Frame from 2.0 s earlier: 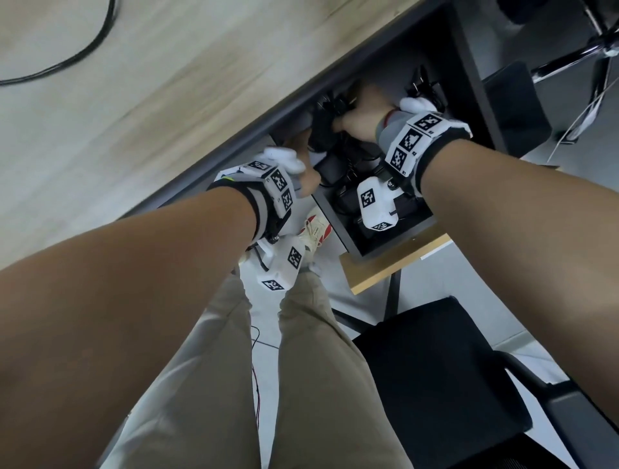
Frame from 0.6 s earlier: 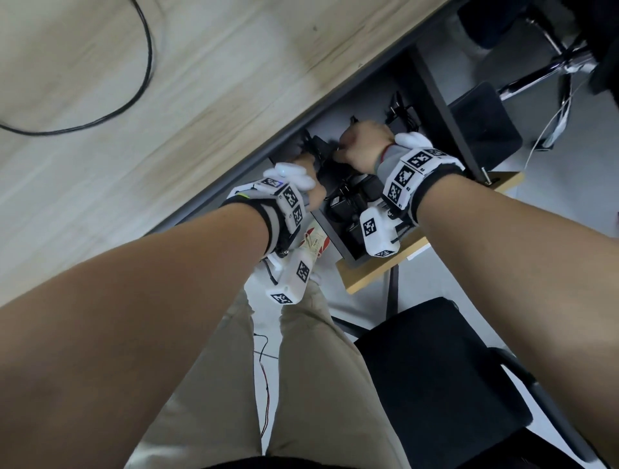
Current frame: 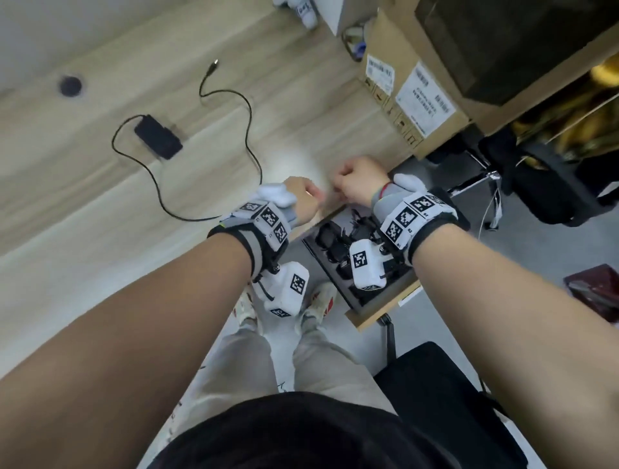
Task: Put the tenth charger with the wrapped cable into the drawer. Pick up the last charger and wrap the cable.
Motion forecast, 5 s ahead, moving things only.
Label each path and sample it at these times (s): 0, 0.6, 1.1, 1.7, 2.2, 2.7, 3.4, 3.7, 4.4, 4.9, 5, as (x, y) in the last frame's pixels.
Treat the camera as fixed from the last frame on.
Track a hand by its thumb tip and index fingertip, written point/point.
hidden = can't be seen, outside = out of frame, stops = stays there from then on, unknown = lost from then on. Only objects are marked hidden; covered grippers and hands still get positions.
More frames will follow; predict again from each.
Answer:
black charger with cable: (158, 136) (158, 136) (157, 141) (124, 115) outside outside outside outside outside outside outside
left hand: (317, 195)/(323, 197) (104, 146)/(98, 135) (88, 158)/(85, 151) (82, 97)/(81, 96) outside outside outside outside outside outside outside
right hand: (333, 179)/(334, 186) (146, 118)/(146, 105) (141, 158)/(165, 137) (95, 124)/(108, 114) outside outside outside outside outside outside outside

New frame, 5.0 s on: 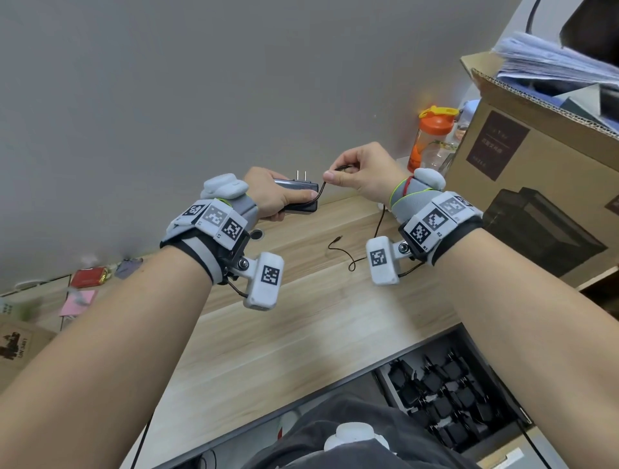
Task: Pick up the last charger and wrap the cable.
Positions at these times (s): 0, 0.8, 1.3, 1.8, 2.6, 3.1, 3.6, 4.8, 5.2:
black charger with cable: (298, 193) (309, 179) (294, 191) (317, 186) (298, 195) (315, 195) (292, 165) (321, 191) (321, 175)
left hand: (321, 190)/(303, 192) (325, 179)/(306, 181) (319, 190)/(294, 190) (331, 188)/(312, 181) (315, 195)/(294, 192) (331, 198)/(311, 191) (308, 158)/(286, 163) (336, 194)/(316, 185) (337, 176)/(315, 171)
right hand: (323, 174)/(332, 178) (319, 187)/(316, 203) (307, 185)/(314, 195) (327, 161)/(327, 179) (314, 171)/(316, 176) (324, 164)/(331, 178) (307, 189)/(302, 201) (336, 142)/(334, 161) (328, 166)/(329, 178)

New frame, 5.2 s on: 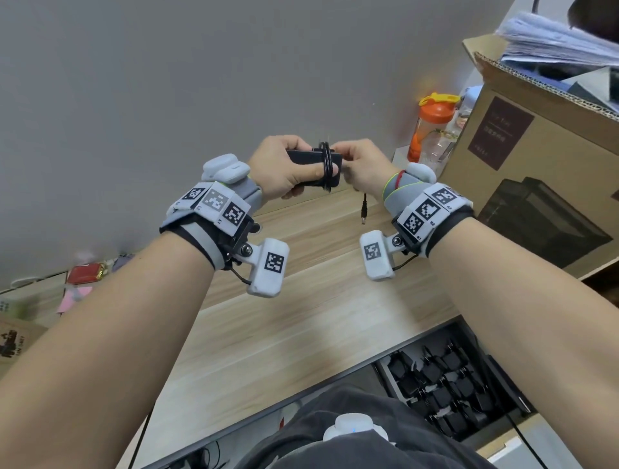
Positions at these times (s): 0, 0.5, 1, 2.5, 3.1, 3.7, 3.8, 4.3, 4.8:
black charger with cable: (317, 167) (285, 162) (293, 174) (315, 165) (306, 163) (306, 175) (308, 176) (312, 182) (315, 184)
left hand: (333, 168)/(310, 163) (300, 157)/(284, 148) (313, 171)/(309, 157) (316, 163)/(312, 148) (302, 153)/(309, 159) (306, 155)/(307, 175) (309, 156)/(312, 175) (330, 172)/(313, 174) (328, 185)/(318, 174)
right hand: (324, 157)/(326, 170) (308, 182)/(307, 195) (307, 162)/(303, 163) (327, 158)/(334, 152) (325, 146)/(315, 147) (320, 160)/(323, 156) (328, 156)/(330, 152) (324, 153)/(334, 153) (321, 160)/(327, 158)

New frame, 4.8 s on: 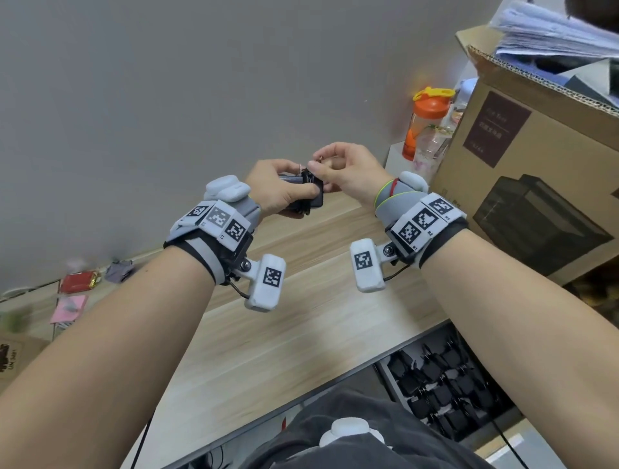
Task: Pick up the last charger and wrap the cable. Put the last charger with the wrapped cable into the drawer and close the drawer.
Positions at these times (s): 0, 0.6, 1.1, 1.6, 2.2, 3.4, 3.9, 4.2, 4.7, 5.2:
black charger with cable: (305, 190) (347, 223) (431, 301) (464, 358) (430, 358) (415, 347) (420, 348) (420, 348) hidden hidden
dark drawer with wooden front: (443, 389) (443, 389) (443, 389) (443, 389) (443, 389) (443, 389) (443, 389) (452, 378) (440, 357) (430, 342)
left hand: (318, 191)/(307, 179) (358, 200)/(349, 214) (422, 273)/(419, 292) (438, 369)/(437, 375) (409, 389)/(407, 393) (404, 393)/(405, 388) (418, 399)/(418, 398) (434, 404)/(435, 404) (453, 431)/(446, 424) (417, 396)/(395, 363)
right hand: (310, 164)/(316, 162) (354, 197)/(354, 206) (433, 295)/(427, 299) (468, 353)/(471, 359) (435, 351)/(439, 348) (425, 346)/(429, 345) (475, 388)/(485, 393) (487, 411)/(521, 422) (461, 384)/(480, 389) (434, 359)/(440, 341)

